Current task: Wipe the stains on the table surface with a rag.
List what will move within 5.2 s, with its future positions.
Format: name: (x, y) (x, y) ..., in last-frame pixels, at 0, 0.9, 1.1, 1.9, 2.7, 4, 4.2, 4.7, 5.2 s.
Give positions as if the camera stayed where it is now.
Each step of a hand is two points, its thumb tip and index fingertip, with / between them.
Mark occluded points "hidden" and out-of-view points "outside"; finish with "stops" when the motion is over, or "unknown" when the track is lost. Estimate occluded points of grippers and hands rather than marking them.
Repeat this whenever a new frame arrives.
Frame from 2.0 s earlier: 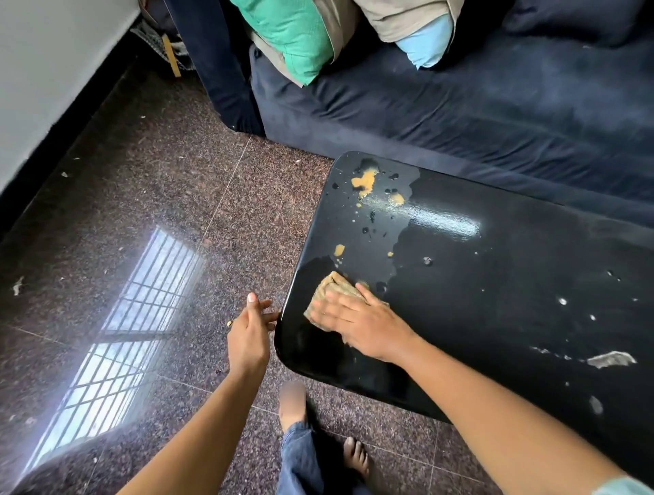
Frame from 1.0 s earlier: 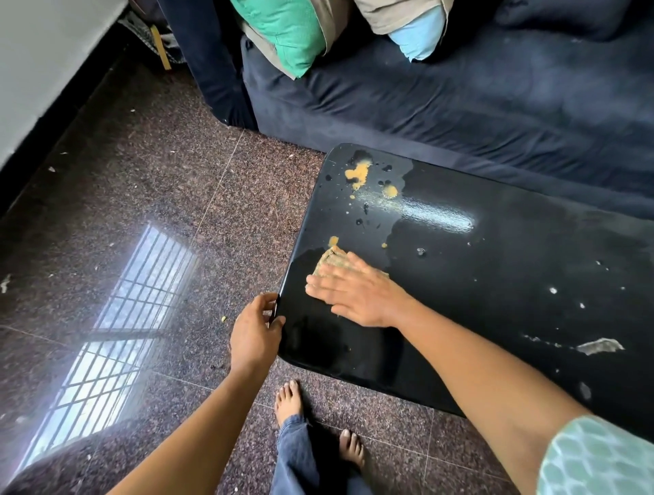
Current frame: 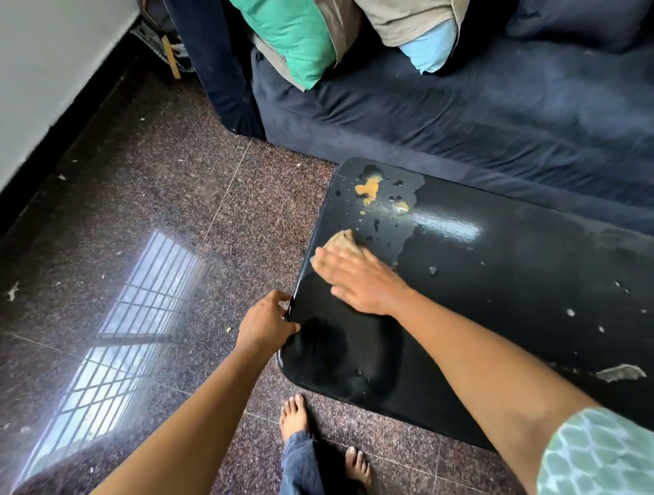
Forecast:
beige striped rag: (342, 251) (335, 212) (334, 229) (365, 171) (413, 172) (439, 159) (457, 137) (432, 191) (397, 175)
left hand: (295, 327)/(289, 299) (304, 274)/(299, 268) (308, 261)/(302, 254) (320, 237)/(309, 223) (322, 240)/(312, 221) stops
right hand: (331, 287)/(312, 259) (330, 244)/(312, 220) (338, 258)/(317, 243) (348, 197)/(341, 172) (381, 186)/(390, 161) (442, 148)/(453, 138) (456, 140)/(464, 140) (440, 182)/(448, 162) (407, 178)/(408, 160)

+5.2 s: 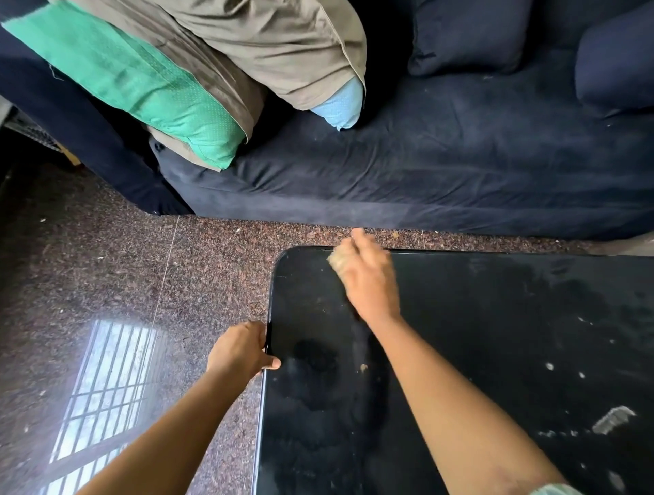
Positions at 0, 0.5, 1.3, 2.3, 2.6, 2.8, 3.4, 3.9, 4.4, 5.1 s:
beige striped rag: (341, 261) (336, 261) (310, 255) (293, 329) (387, 339) (292, 367) (297, 317) (299, 254) (279, 298) (341, 425)
left hand: (279, 364)/(258, 349) (280, 364)/(258, 349) (280, 363)/(260, 350) (246, 376)/(268, 354) (249, 380)/(272, 353) (254, 378)/(270, 352) (244, 365)/(265, 354) (237, 354)/(256, 348) (233, 362)/(255, 353) (228, 424)/(255, 419)
right hand: (352, 263)/(348, 243) (328, 274)/(330, 242) (295, 267)/(309, 238) (284, 351)/(287, 315) (372, 347)/(391, 325) (280, 389)/(286, 350) (288, 333)/(294, 301) (290, 267)/(297, 236) (270, 316)/(274, 282) (327, 442)/(338, 405)

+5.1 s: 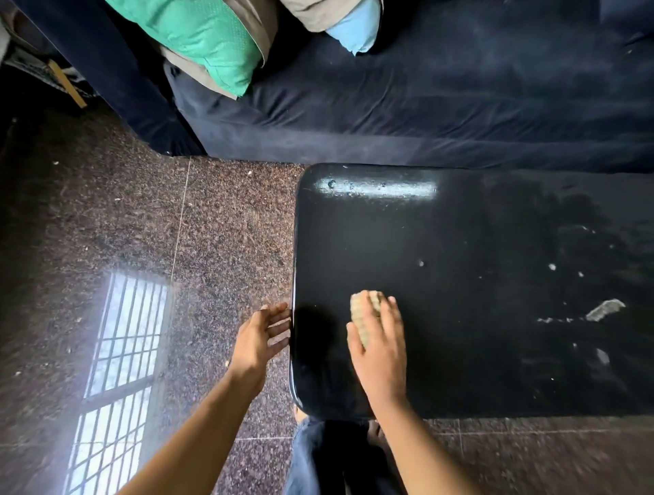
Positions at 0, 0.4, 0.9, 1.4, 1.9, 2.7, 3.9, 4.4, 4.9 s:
beige striped rag: (366, 311) (371, 360) (297, 404) (454, 393) (483, 363) (592, 346) (456, 229) (480, 177) (528, 169)
left hand: (267, 309)/(290, 306) (268, 336)/(292, 330) (266, 345)/(292, 339) (346, 369)/(325, 340) (469, 383)/(449, 348) (473, 379)/(448, 349) (471, 324)/(434, 259) (421, 282)/(399, 241) (445, 254)/(424, 205)
right hand: (354, 324)/(363, 296) (365, 383)/(367, 349) (300, 426)/(289, 400) (444, 414)/(447, 381) (486, 381)/(478, 346) (574, 361)/(591, 332) (456, 251)/(451, 222) (467, 194)/(477, 168) (512, 177)/(528, 162)

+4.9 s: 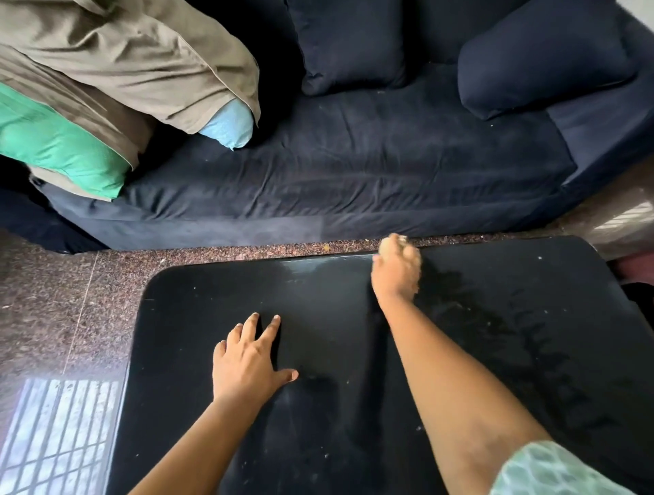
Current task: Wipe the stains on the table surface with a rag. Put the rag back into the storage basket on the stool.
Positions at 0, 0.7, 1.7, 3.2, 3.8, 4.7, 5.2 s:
beige striped rag: (395, 248) (206, 382) (309, 417) outside outside outside outside
left hand: (299, 361)/(276, 304) (93, 428)/(119, 417) outside outside outside outside outside
right hand: (381, 257)/(396, 240) (212, 402)/(188, 384) (309, 465)/(291, 434) outside outside outside outside

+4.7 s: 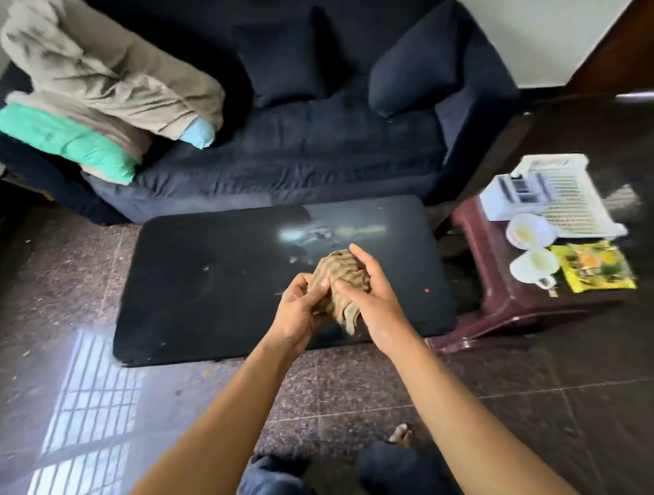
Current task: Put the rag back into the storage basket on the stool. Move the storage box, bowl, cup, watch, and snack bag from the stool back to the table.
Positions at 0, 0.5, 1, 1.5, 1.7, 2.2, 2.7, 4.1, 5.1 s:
beige striped rag: (339, 286) (477, 260) (570, 222) (569, 227) (559, 227) (571, 218) (577, 219) stops
grey compartment storage box: (516, 195) (516, 195) (516, 195) (516, 195) (516, 195) (516, 195) (515, 199) (197, 242) (191, 253)
white bowl with food bits: (530, 232) (530, 232) (530, 232) (530, 232) (530, 232) (530, 232) (529, 233) (249, 257) (235, 246)
left hand: (329, 281)/(323, 287) (502, 242)/(501, 225) (586, 204)/(568, 199) (572, 214)/(569, 194) (577, 227)/(567, 212) (574, 207)/(576, 198) (532, 211)/(514, 174) (185, 251)/(178, 211) (171, 261)/(150, 218)
right hand: (332, 285)/(344, 248) (510, 261)/(511, 241) (612, 199)/(607, 196) (607, 209)/(600, 200) (586, 221)/(575, 208) (587, 202)/(586, 209) (545, 225)/(540, 222) (267, 248)/(268, 252) (250, 250)/(247, 251)

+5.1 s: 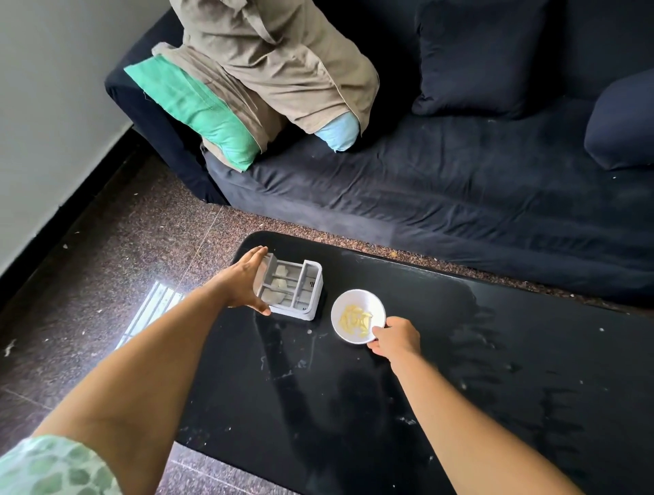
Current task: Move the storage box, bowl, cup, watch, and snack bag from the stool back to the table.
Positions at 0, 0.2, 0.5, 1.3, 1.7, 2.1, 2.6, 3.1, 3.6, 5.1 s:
grey compartment storage box: (289, 287) (289, 286) (285, 283) hidden hidden (262, 276) stops
white cup: outside outside outside outside outside outside (533, 420) (449, 386) (465, 411) hidden
gold wristwatch: outside outside outside outside outside outside outside (580, 415) (551, 385) (549, 340)
left hand: (271, 315)/(261, 243) (269, 316)/(263, 241) (278, 313)/(255, 246) outside outside outside (528, 450)/(519, 385) (442, 409)/(446, 361) (535, 384)/(521, 330) (495, 329)/(504, 332)
right hand: (379, 332)/(377, 336) (377, 332)/(376, 336) (377, 327)/(382, 327) outside outside outside outside (580, 431)/(582, 418) (548, 404)/(547, 381) (602, 355)/(603, 355)

